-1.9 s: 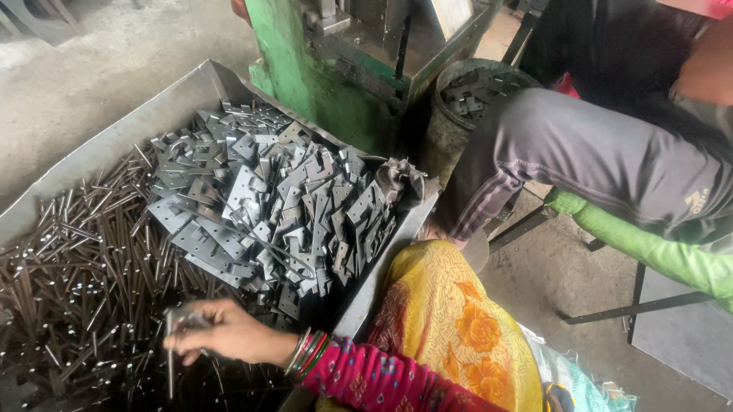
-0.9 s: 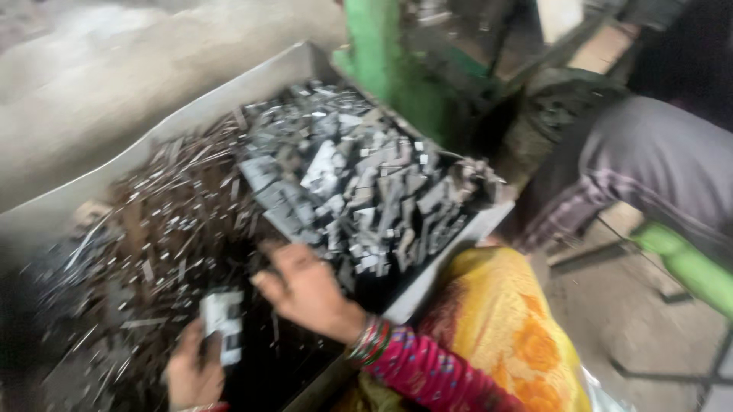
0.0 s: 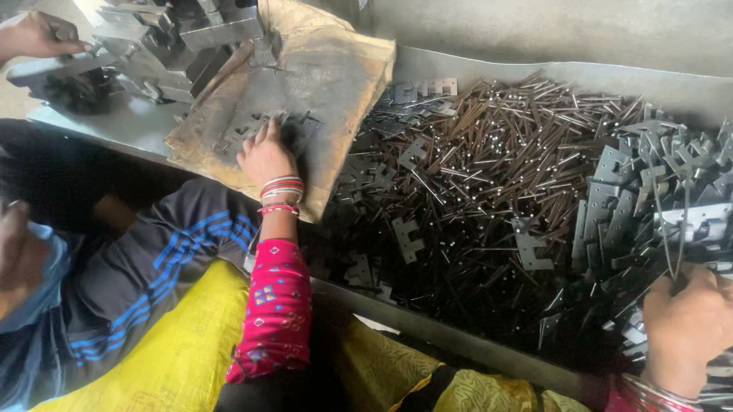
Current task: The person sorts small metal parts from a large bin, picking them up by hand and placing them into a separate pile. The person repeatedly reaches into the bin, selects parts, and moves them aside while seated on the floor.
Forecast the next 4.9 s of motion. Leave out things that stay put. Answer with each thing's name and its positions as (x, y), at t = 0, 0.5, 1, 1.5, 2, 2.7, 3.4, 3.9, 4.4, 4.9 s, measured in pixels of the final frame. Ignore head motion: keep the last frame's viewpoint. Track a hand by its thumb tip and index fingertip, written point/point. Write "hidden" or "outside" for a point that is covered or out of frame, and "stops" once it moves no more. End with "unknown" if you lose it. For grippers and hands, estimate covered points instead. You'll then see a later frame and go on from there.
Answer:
long metal tongs: (676, 240) (668, 238) (464, 225) (417, 206) (371, 222) (357, 222) (479, 252) (367, 261) (512, 276) (353, 253)
left hand: (278, 137)/(275, 116) (397, 153)/(395, 145) (476, 240)/(488, 229) (398, 194)/(413, 173) (343, 156)/(351, 144) (346, 150)/(352, 141) (355, 154)/(360, 146) (350, 153)/(356, 146) (356, 158)/(361, 151) (362, 159)/(366, 151)
right hand: (668, 294)/(677, 287) (680, 295)/(684, 293) (505, 275)/(510, 259) (426, 231)/(422, 215) (377, 240)/(381, 238) (368, 247)/(369, 245) (512, 267)/(539, 307) (405, 270)/(380, 257) (571, 300)/(536, 268) (386, 262)/(355, 245)

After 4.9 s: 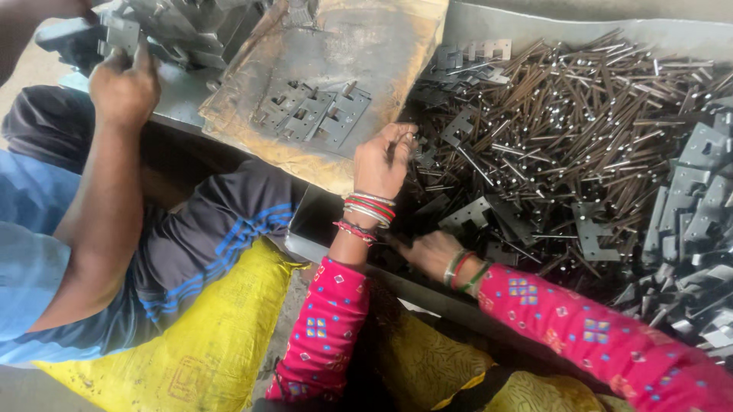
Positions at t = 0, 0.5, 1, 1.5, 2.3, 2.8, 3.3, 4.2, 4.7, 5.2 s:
long metal tongs: (389, 237) (482, 247) (459, 243) (435, 248) (499, 238) (418, 224) (585, 292) (447, 224) (570, 280) (396, 242)
left hand: (408, 138)/(412, 129) (407, 143)/(413, 134) (417, 146)/(421, 138) (418, 162)/(427, 153) (428, 163)/(432, 156) (421, 159)/(425, 151) (418, 156)/(421, 147) (414, 152)/(419, 144) (423, 159)/(427, 150) (421, 153)/(424, 146)
right hand: (425, 248)/(392, 228) (597, 277)/(524, 248) (566, 292)/(516, 255) (513, 261)/(459, 241) (567, 284)/(570, 278) (446, 231)/(434, 220) (660, 333)/(625, 296) (496, 254)/(467, 231) (664, 338)/(617, 290) (445, 263)/(419, 247)

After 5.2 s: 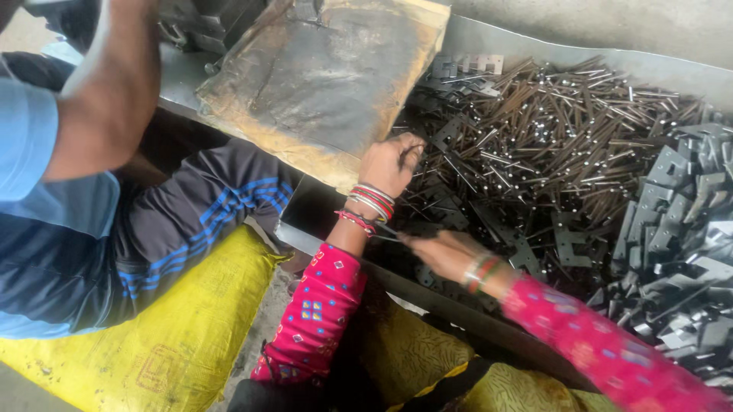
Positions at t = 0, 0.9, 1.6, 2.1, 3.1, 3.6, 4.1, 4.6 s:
long metal tongs: (387, 233) (574, 280) outside outside stops
notched steel hinge leaf: hidden hidden hidden (476, 214) (542, 219) (523, 198) (541, 209) (548, 213)
notched steel hinge leaf: hidden hidden hidden hidden (723, 310) (565, 245) (670, 266) (547, 223)
left hand: (421, 147)/(423, 141) (426, 157)/(431, 150) (460, 245)/(479, 227) (464, 238)/(472, 235) (508, 210)/(519, 189) (506, 196)/(515, 186) (525, 207)/(527, 197) (526, 217)/(532, 197)
right hand: (432, 256)/(408, 240) (654, 331)/(609, 287) outside (572, 312)/(592, 293) (701, 289)/(676, 278) (563, 265)/(564, 252) (638, 250)/(631, 242) (561, 240)/(550, 227)

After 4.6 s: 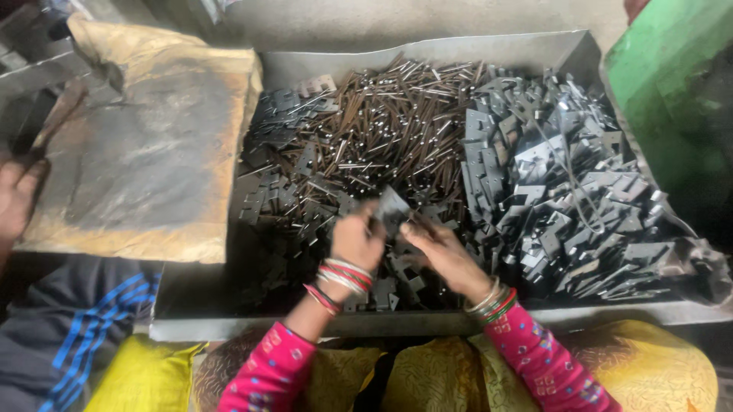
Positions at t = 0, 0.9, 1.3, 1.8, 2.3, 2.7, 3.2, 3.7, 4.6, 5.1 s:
notched steel hinge leaf: (387, 213) (143, 187) (143, 187) (143, 187) (143, 187) (143, 187) (143, 187) (143, 187) hidden hidden
notched steel hinge leaf: (401, 217) (161, 185) (161, 185) (161, 185) (161, 185) (161, 185) (161, 185) (161, 185) hidden hidden
notched steel hinge leaf: hidden (457, 200) (525, 197) (391, 284) (472, 242) (427, 226) (223, 154) (165, 177) stops
notched steel hinge leaf: hidden hidden hidden (360, 186) (356, 183) (416, 217) (214, 159) (148, 177) stops
notched steel hinge leaf: hidden hidden hidden hidden hidden hidden hidden (433, 263) (426, 258) (486, 242)
notched steel hinge leaf: hidden hidden hidden hidden hidden hidden hidden hidden (382, 214) (404, 204)
left hand: (379, 221)/(378, 201) (344, 204)/(341, 197) (365, 231)/(367, 228) (337, 175)/(345, 182) (351, 192)/(350, 172) (406, 236)/(407, 209) (229, 175)/(223, 148) (256, 178)/(241, 157) (402, 247)/(403, 235) (391, 211)/(393, 198)
right hand: (413, 228)/(407, 219) (472, 206)/(473, 201) (530, 214)/(527, 210) (408, 291)/(394, 273) (479, 208)/(473, 211) (434, 237)/(434, 225) (471, 268)/(478, 252) (442, 265)/(441, 251) (436, 264)/(434, 255) (483, 221)/(471, 217)

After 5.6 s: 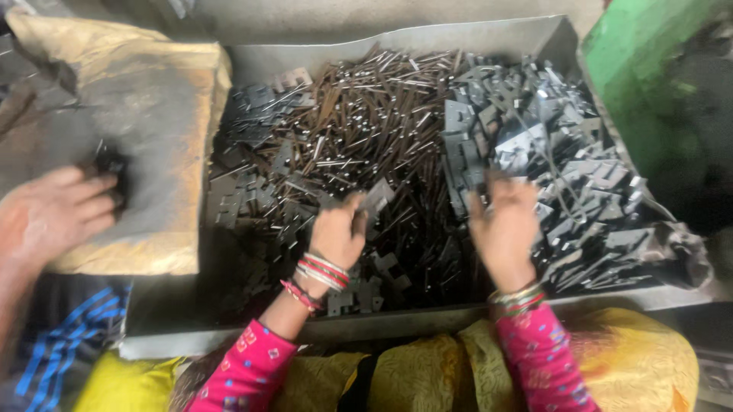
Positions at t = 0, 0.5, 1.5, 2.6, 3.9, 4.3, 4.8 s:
notched steel hinge leaf: (378, 200) (72, 202) (80, 216) (80, 216) (80, 216) hidden hidden
notched steel hinge leaf: (369, 204) (72, 203) (72, 215) (72, 215) (72, 215) hidden hidden
notched steel hinge leaf: hidden (472, 214) (402, 248) (406, 233) (135, 188) stops
notched steel hinge leaf: hidden hidden (333, 207) (394, 228) (112, 192) stops
notched steel hinge leaf: hidden hidden hidden hidden (472, 207) (521, 182) (434, 204)
notched steel hinge leaf: hidden hidden hidden hidden hidden (406, 255) (293, 192)
left hand: (359, 211)/(362, 196) (131, 193)/(111, 167) (338, 193)/(335, 194) (402, 240)/(401, 210) (392, 261)/(395, 257) (402, 236)/(400, 231) (316, 161)/(322, 155)
right hand: (468, 201)/(488, 183) (494, 205)/(497, 200) (423, 252)/(413, 244) (429, 233)/(418, 224) (503, 206)/(507, 195) (529, 203)/(523, 188) (442, 211)/(450, 206)

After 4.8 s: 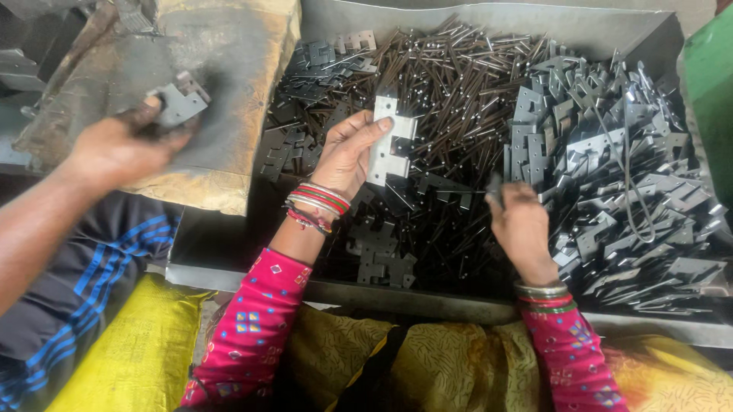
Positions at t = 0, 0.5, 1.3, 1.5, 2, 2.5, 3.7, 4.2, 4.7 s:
notched steel hinge leaf: (495, 189) (484, 220) (254, 147) (162, 118) (173, 122) (173, 122) hidden hidden hidden
notched steel hinge leaf: (391, 141) (447, 187) (223, 135) (155, 119) (162, 120) (162, 120) hidden hidden hidden
notched steel hinge leaf: hidden hidden (454, 193) (469, 175) (510, 181) (426, 189) (462, 209) (464, 200) (203, 111)
notched steel hinge leaf: hidden hidden hidden hidden hidden (399, 154) (401, 150) (455, 203) (194, 109)
left hand: (385, 123)/(390, 117) (464, 199)/(454, 176) (243, 120)/(243, 109) (189, 116)/(170, 88) (406, 193)/(409, 193) (386, 137)/(390, 143) (396, 148)/(397, 142) (460, 220)/(443, 194) (188, 115)/(185, 101)
right hand: (494, 199)/(503, 195) (502, 196)/(474, 195) (473, 205)/(463, 187) (480, 191)/(480, 178) (505, 195)/(508, 190) (418, 203)/(442, 186) (465, 219)/(468, 211) (482, 179)/(457, 185) (504, 149)/(528, 147)

